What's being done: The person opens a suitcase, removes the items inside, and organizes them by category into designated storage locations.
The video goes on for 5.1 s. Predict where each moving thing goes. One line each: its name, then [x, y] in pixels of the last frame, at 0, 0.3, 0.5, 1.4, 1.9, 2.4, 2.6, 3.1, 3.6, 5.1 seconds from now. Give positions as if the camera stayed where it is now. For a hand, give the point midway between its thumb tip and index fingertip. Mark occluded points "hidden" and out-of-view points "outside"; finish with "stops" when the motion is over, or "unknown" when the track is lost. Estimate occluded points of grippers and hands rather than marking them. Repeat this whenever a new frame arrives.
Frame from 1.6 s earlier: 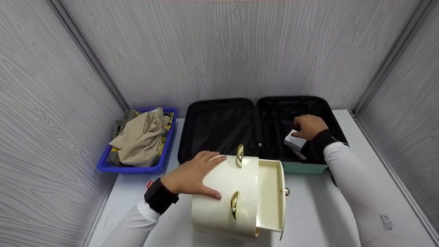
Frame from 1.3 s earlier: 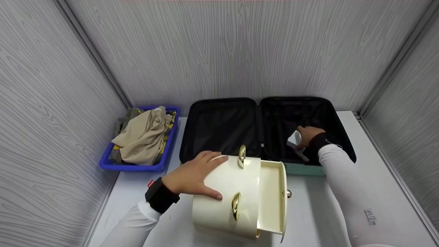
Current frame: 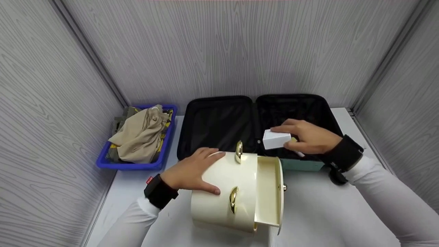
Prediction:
small white box: [276, 139] [273, 170] [270, 179] [263, 183] [264, 183] [264, 183] [264, 183] hidden hidden hidden
cream top drawer with gold knob: [270, 191] [270, 191] [270, 191] [270, 191] [270, 191] [270, 191] [267, 191] [260, 189] hidden hidden
cream middle drawer with gold knob: hidden hidden hidden hidden hidden hidden hidden hidden [260, 198] [271, 199]
right hand: [275, 135] [271, 163] [269, 172] [264, 182] [271, 165] [280, 188] [275, 190] [260, 188] [259, 194] [282, 194]

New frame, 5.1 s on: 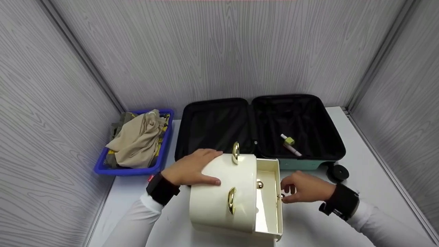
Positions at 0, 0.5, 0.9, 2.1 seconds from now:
right hand: [280, 194] [281, 148] [282, 132] [287, 143]

